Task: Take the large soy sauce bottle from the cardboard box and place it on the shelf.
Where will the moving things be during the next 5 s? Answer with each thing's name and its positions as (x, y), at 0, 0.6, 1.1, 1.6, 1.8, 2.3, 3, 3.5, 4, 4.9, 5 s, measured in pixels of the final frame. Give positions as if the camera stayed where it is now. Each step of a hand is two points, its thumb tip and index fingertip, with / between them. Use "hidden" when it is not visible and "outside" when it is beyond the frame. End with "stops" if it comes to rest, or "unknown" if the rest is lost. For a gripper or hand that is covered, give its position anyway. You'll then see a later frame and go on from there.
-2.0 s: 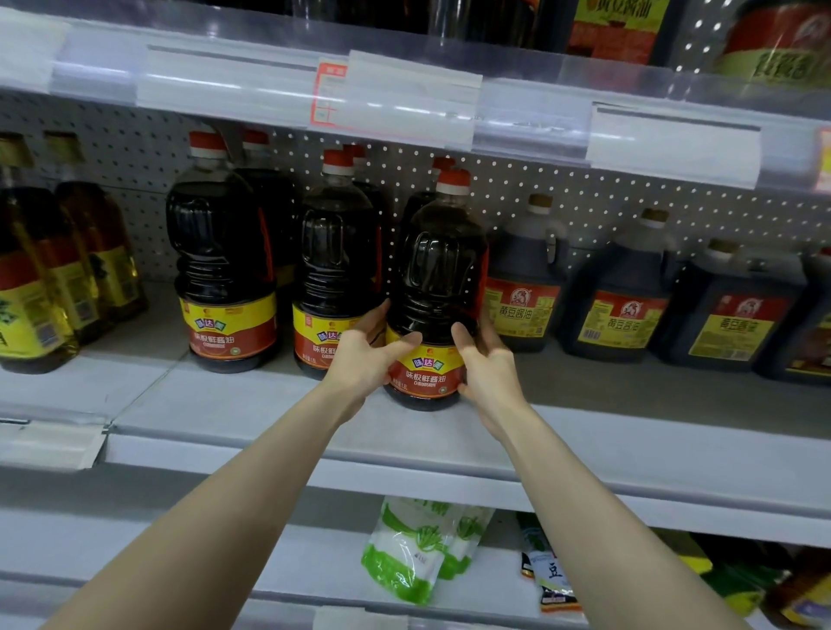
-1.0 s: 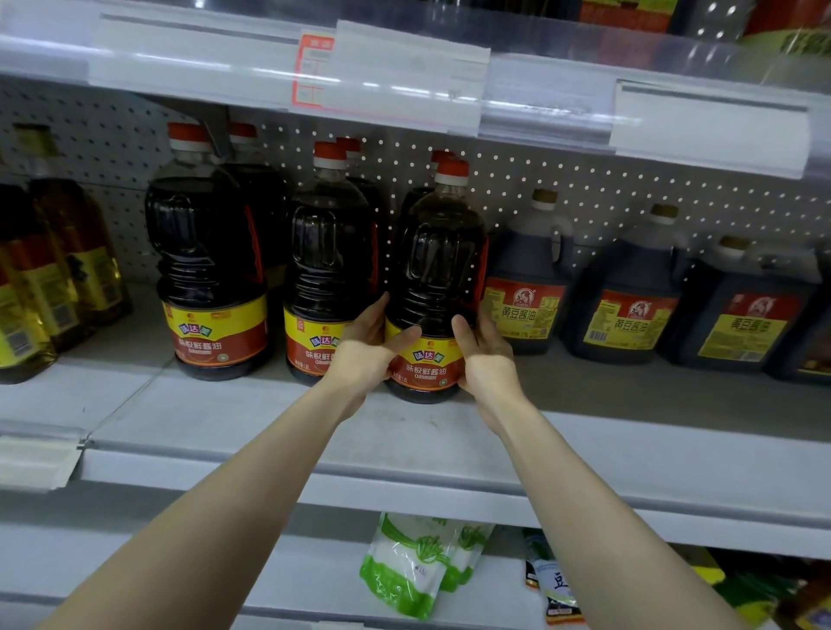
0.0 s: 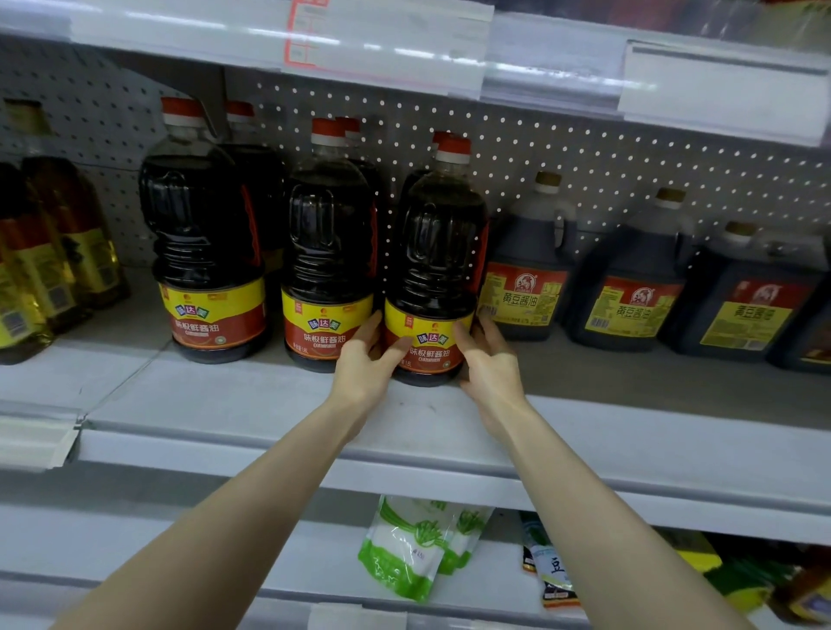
left hand: (409, 334)/(393, 310) (414, 345)/(391, 310) (414, 350)/(393, 320) (413, 350)/(390, 319) (412, 348)/(389, 317) (412, 349)/(388, 316) (403, 351)/(380, 329) (431, 586)/(414, 531) outside outside outside
right hand: (451, 321)/(473, 305) (445, 332)/(467, 314) (445, 340)/(462, 325) (447, 339)/(465, 322) (448, 337)/(465, 321) (446, 338)/(466, 322) (451, 346)/(468, 323) (491, 543)/(493, 518) outside outside outside

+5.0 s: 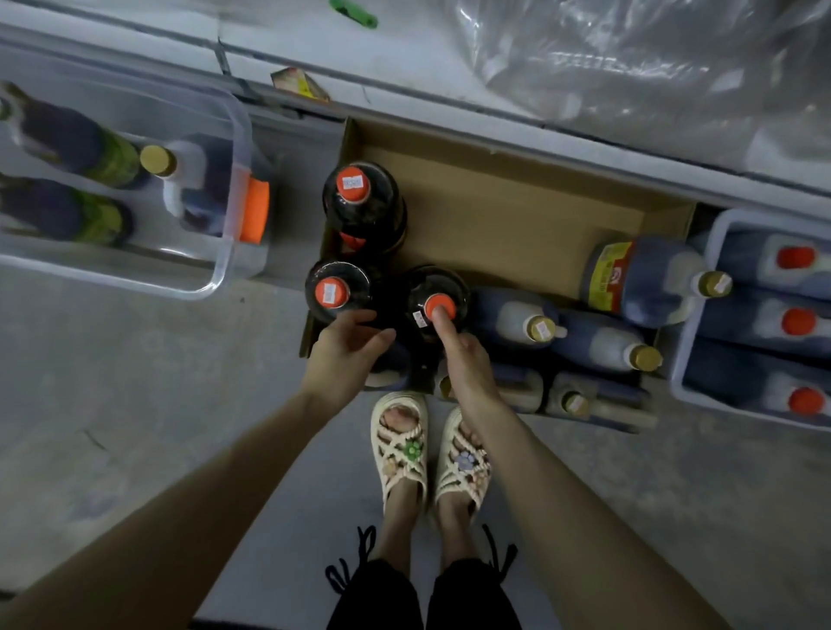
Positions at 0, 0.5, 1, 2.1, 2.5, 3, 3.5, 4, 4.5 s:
large red-capped soy sauce bottle: (435, 304) (427, 289) (450, 219) hidden hidden hidden hidden hidden hidden
left hand: (389, 328)/(377, 310) (388, 301)/(378, 284) (396, 279)/(378, 255) unknown
right hand: (434, 307)/(434, 335) (428, 265)/(446, 294) (456, 146)/(470, 189) unknown

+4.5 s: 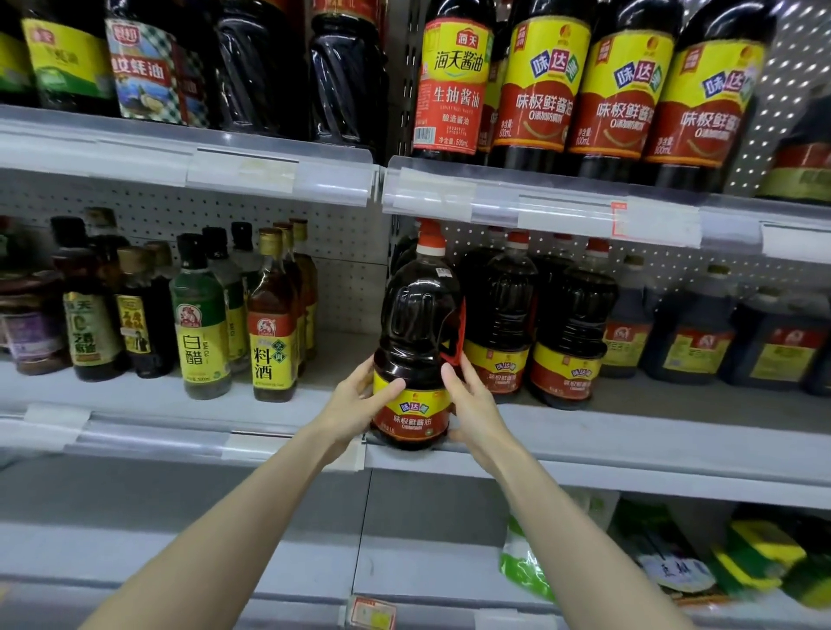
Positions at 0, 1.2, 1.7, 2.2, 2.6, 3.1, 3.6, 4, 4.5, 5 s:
left hand: (404, 378)/(392, 345) (418, 416)/(402, 374) (427, 421)/(404, 375) (421, 421)/(405, 375) (417, 421)/(398, 382) stops
right hand: (442, 361)/(452, 339) (441, 390)/(440, 368) (443, 393)/(444, 369) (444, 392)/(442, 370) (442, 394)/(441, 373) (447, 394)/(442, 374) (444, 393)/(442, 373) (444, 393)/(443, 373) (444, 392)/(440, 375) (447, 390)/(452, 378)

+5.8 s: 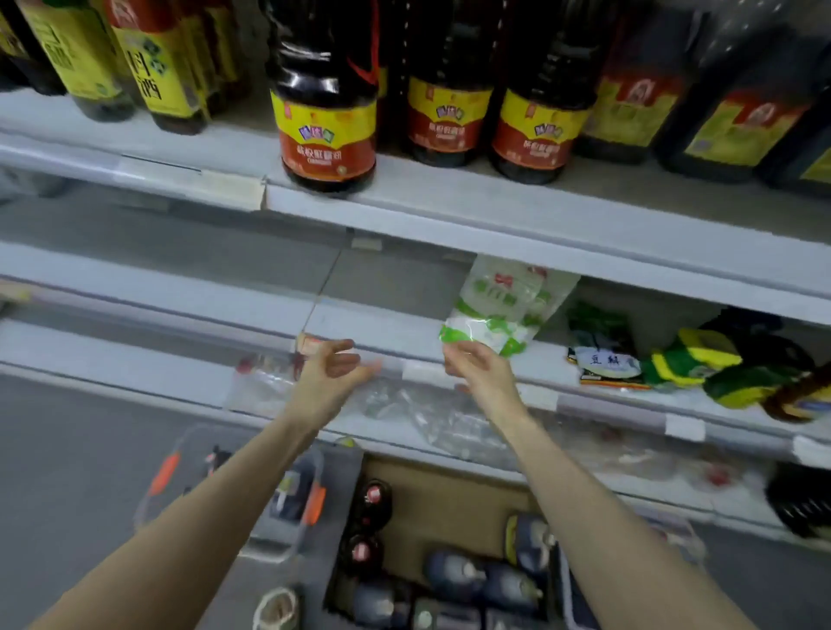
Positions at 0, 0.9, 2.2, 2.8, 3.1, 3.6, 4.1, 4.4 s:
large red-capped soy sauce bottle: (362, 553) (362, 553) (358, 541) (369, 532) (412, 500) (554, 414) (510, 214) (456, 114)
left hand: (381, 363)/(357, 345) (347, 552)/(336, 547) (332, 538)/(323, 538) (360, 540)/(351, 504) (406, 534)/(400, 449) (541, 421)/(515, 312) (556, 205)/(491, 102) (475, 116)/(457, 29)
right hand: (443, 347)/(447, 344) (371, 554)/(379, 559) (354, 529)/(368, 530) (378, 501)/(376, 502) (424, 456)/(416, 458) (615, 247)/(549, 269) (586, 26)/outside outside

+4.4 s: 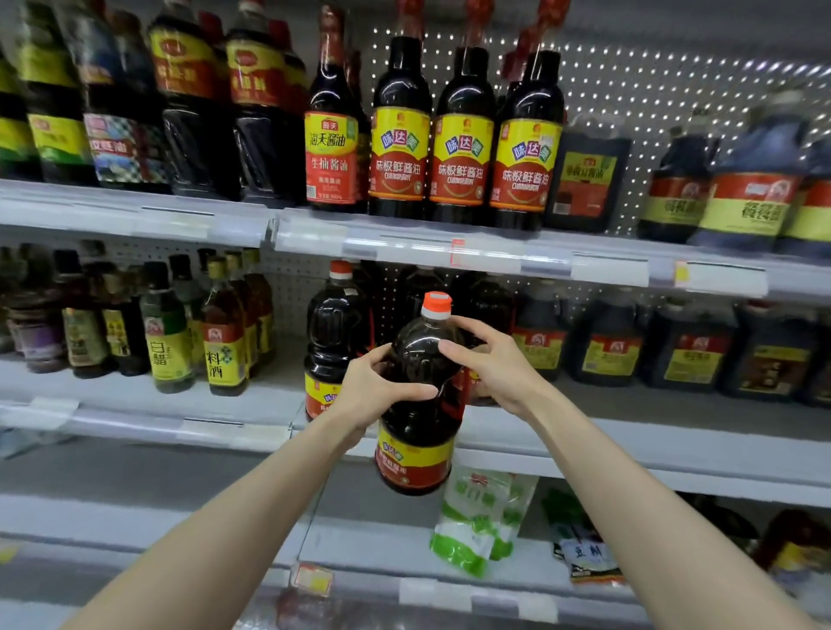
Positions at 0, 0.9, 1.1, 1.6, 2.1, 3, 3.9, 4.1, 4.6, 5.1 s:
large red-capped soy sauce bottle: (423, 396) (416, 355) stops
left hand: (433, 396)/(419, 352) (427, 341)/(407, 318) (424, 347)/(395, 319) (405, 370)/(382, 351) (409, 375)/(383, 355) (412, 389)/(403, 363) (410, 404)/(400, 373) stops
right hand: (439, 343)/(441, 315) (435, 306)/(438, 289) (436, 308)/(441, 291) (437, 367)/(453, 347) (445, 359)/(453, 344) (438, 379)/(455, 357) (436, 383)/(446, 366) stops

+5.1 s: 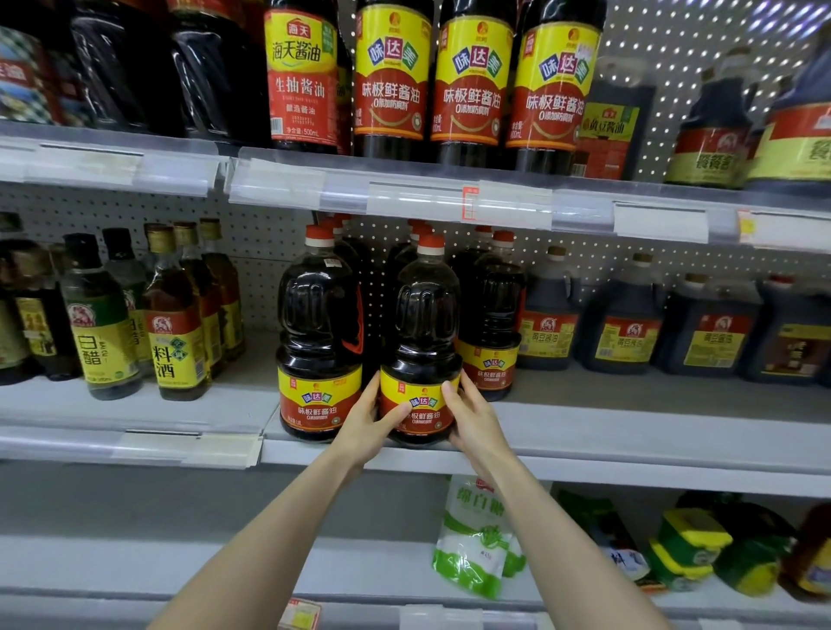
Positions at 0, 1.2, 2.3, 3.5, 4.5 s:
large red-capped soy sauce bottle: hidden hidden outside outside (528, 475)
left hand: (410, 406)/(397, 365) (419, 445)/(384, 419) outside outside (525, 495)/(506, 408)
right hand: (438, 380)/(446, 361) (470, 427)/(477, 410) outside outside (561, 403)/(554, 426)

